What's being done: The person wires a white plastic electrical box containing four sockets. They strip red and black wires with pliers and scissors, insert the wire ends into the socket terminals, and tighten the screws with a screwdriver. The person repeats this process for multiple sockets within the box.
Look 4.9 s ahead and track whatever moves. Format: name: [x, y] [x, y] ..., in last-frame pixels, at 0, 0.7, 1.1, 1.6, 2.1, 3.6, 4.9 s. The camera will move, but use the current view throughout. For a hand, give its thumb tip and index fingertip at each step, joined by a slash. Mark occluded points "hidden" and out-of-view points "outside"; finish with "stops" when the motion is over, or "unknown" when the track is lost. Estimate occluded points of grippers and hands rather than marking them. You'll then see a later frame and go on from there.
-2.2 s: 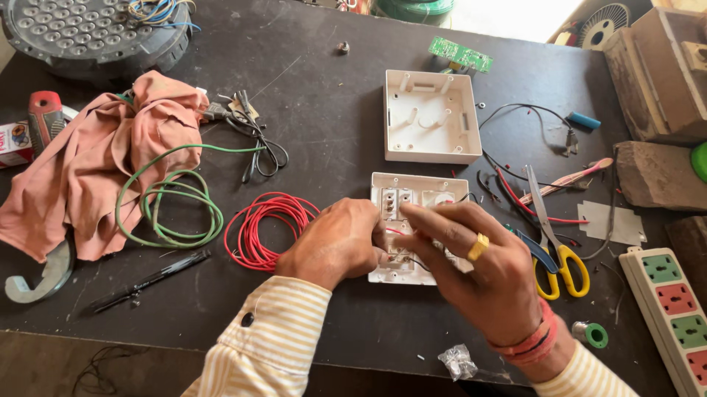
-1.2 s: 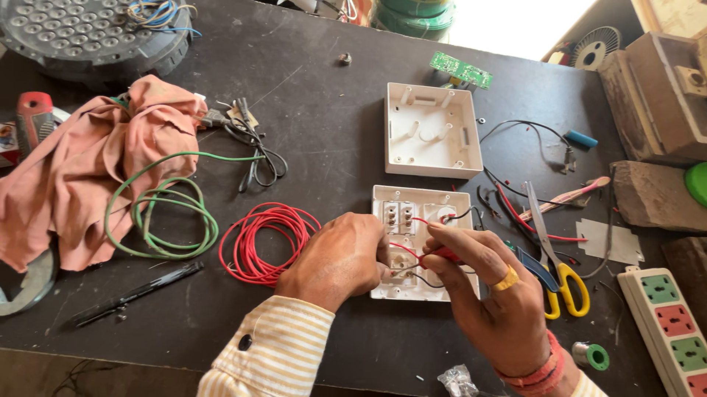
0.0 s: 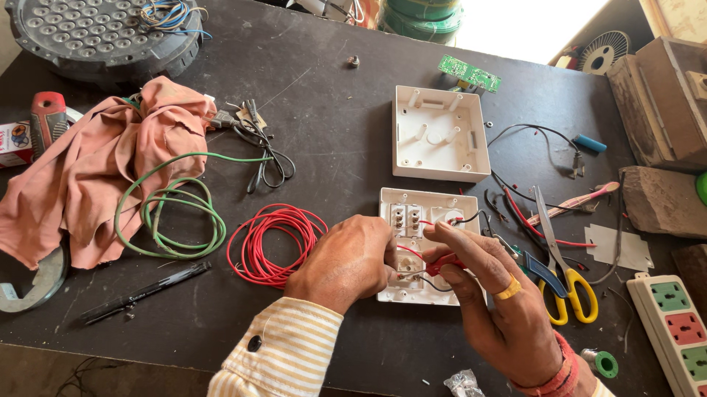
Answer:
white socket panel: [429, 247] [428, 247] [428, 247] [428, 248] [429, 247] [448, 251] [417, 273]
red-handled screwdriver: [442, 265] [432, 269] [434, 268] [440, 266] [435, 269] [513, 258] hidden
coil of red wire: [276, 245] [276, 245] [276, 245] [276, 245] [276, 245] [285, 236] [267, 226]
left hand: [388, 280]/[386, 260] [387, 280]/[386, 264] [390, 282]/[385, 263] [389, 281]/[385, 260] [388, 279]/[386, 260] [364, 296]/[360, 269] [373, 251]/[360, 241]
right hand: [449, 273]/[440, 229] [443, 274]/[426, 248] [438, 276]/[429, 244] [443, 280]/[435, 235] [440, 281]/[440, 240] [524, 225]/[513, 210] [459, 254]/[452, 224]

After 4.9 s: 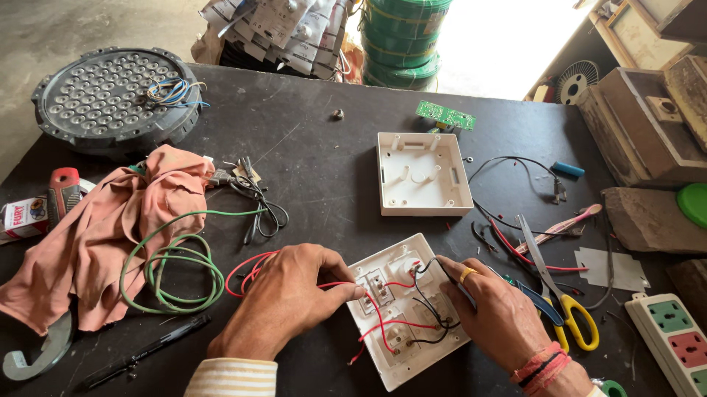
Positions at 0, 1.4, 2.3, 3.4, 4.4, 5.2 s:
yellow-handled scissors: [549, 289] [546, 282] [571, 281] [390, 355] [380, 332] [478, 314]
coil of red wire: [256, 273] [255, 273] [251, 273] [254, 276] [253, 280] [290, 274]
left hand: [358, 291]/[347, 281] [347, 289]/[339, 279] [346, 283]/[341, 271] [352, 287]/[348, 276] [358, 303]/[360, 286] [313, 269]/[306, 252]
right hand: [447, 287]/[438, 257] [536, 266]/[549, 265] [580, 322]/[581, 292] [390, 344]/[375, 354] [389, 331]/[368, 347] [460, 291]/[463, 270]

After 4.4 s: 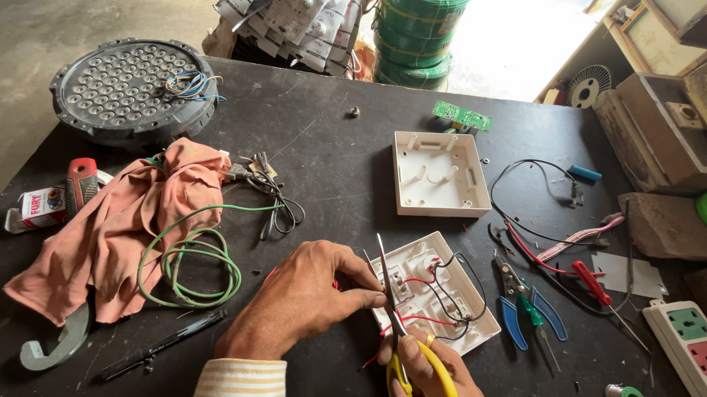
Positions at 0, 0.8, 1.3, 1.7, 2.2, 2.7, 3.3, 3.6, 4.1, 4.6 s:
white socket panel: [429, 302] [429, 302] [429, 302] [426, 302] [413, 309] [413, 309] [404, 312] [412, 311] stops
yellow-handled scissors: [399, 331] [500, 316] [552, 280] [556, 277] [547, 266] [549, 269] [548, 261] [555, 262] [560, 260] [560, 260]
blue-handled wire stripper: [519, 294] [519, 294] [519, 294] [519, 294] [519, 294] [519, 294] [519, 294] [541, 288] [550, 281] [604, 251]
coil of red wire: [276, 276] [311, 271] [289, 258] stops
short red wire: hidden [377, 320] [377, 320] [384, 312] [382, 296] [383, 295] [369, 300] [369, 301] [370, 299] [376, 298]
left hand: [380, 301]/[381, 285] [335, 266]/[327, 249] [341, 343]/[339, 294] [365, 302]/[353, 293] [393, 286]/[385, 276] [392, 283]/[383, 274] [377, 285]/[373, 281] [368, 291]/[365, 288] [376, 290]/[371, 287] [383, 293]/[377, 290]
right hand: [407, 331]/[384, 346] [480, 293]/[482, 272] [550, 290]/[561, 272] [468, 299]/[474, 284] [548, 263]/[561, 268] [549, 291]/[565, 273] [545, 284]/[549, 275] [527, 301]/[555, 278] [529, 291]/[554, 269] [627, 230]/[597, 219]

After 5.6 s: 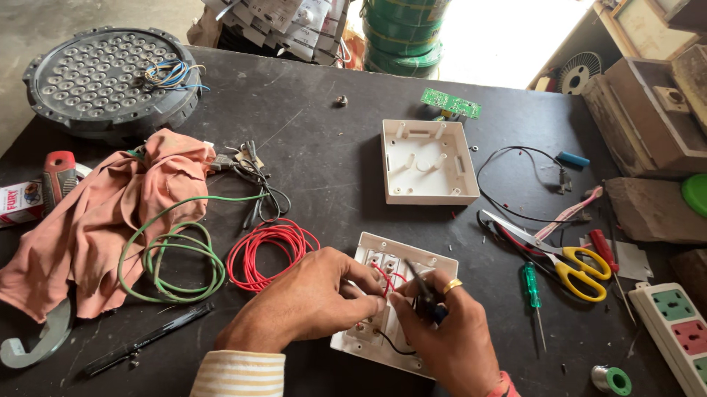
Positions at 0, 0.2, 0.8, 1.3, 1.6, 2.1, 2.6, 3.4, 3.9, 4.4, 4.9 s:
blue-handled wire stripper: [425, 293] [435, 285] [474, 263] [433, 281] [424, 284] [452, 287] [413, 294] [415, 299] [407, 293] [426, 286] [505, 239]
short red wire: [384, 288] [377, 283] [380, 286] [385, 287] [389, 287] [384, 288] [383, 303] [381, 304] [380, 305] [385, 296] [397, 297]
left hand: [372, 307]/[377, 295] [373, 294]/[369, 286] [378, 296]/[380, 293] [383, 295]/[384, 294] [385, 298]/[389, 294] [382, 297]/[382, 293] [384, 303]/[385, 294] [383, 305]/[382, 301] [379, 302]/[380, 294] [383, 298]/[382, 296] [395, 306]/[392, 298]
right hand: [396, 301]/[412, 296] [402, 297]/[415, 293] [462, 270]/[443, 262] [440, 295]/[426, 257] [441, 295]/[428, 242] [437, 292]/[440, 273] [428, 313]/[414, 260] [420, 311]/[425, 278] [415, 312]/[415, 272] [440, 287]/[438, 269] [489, 247]/[496, 244]

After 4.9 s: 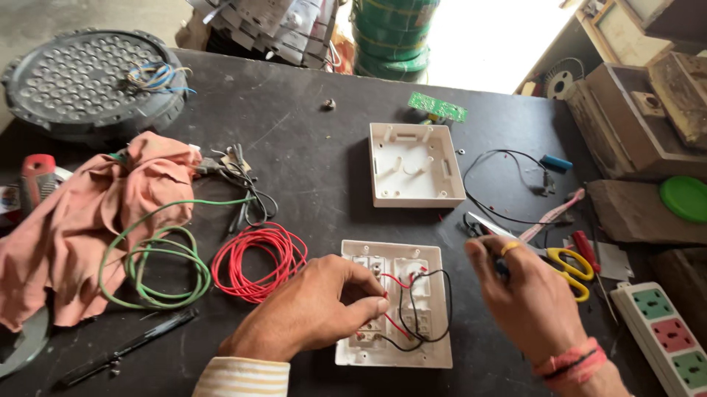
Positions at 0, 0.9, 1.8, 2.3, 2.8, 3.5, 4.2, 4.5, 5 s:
white socket panel: [393, 303] [392, 307] [390, 303] [391, 302] [394, 304] [396, 300] [401, 302] [405, 302] [408, 302]
blue-handled wire stripper: [486, 238] [411, 301] [410, 291] [489, 233] [494, 248] [487, 280] stops
short red wire: [382, 298] [375, 305] [376, 288] [362, 291] [374, 288] [374, 294] [369, 301] [372, 305] [380, 300]
left hand: [381, 306]/[378, 299] [375, 310]/[377, 307] [377, 291]/[369, 283] [391, 318]/[385, 313] [378, 290]/[371, 289] [374, 276]/[363, 279] [359, 294]/[350, 268] [360, 297]/[353, 277] [377, 286]/[364, 257]
right hand: [472, 247]/[480, 245] [402, 316]/[408, 278] [393, 298]/[408, 279] [481, 229]/[472, 220] [483, 251]/[500, 245] [397, 320]/[397, 285] [385, 298]/[390, 278] [392, 296]/[394, 273] [392, 290]/[397, 272]

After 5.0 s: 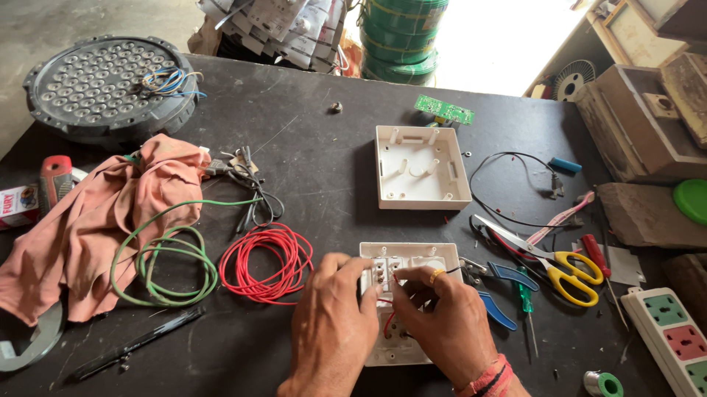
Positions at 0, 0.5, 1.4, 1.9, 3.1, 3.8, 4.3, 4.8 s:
short red wire: [382, 301] [379, 298] [369, 320] [379, 285] [396, 299] [395, 300] [378, 298] [377, 310]
left hand: [378, 286]/[366, 258] [383, 273]/[375, 274] [359, 273]/[357, 264] [356, 277]/[361, 274] [394, 290]/[398, 275] [392, 292]/[393, 277] [375, 281]/[369, 274] [371, 290]/[367, 283]
right hand: [395, 291]/[399, 273] [387, 293]/[398, 285] [415, 293]/[408, 280] [410, 305]/[392, 278] [409, 277]/[410, 293] [417, 291]/[410, 282] [416, 313]/[404, 292] [436, 326]/[430, 320]

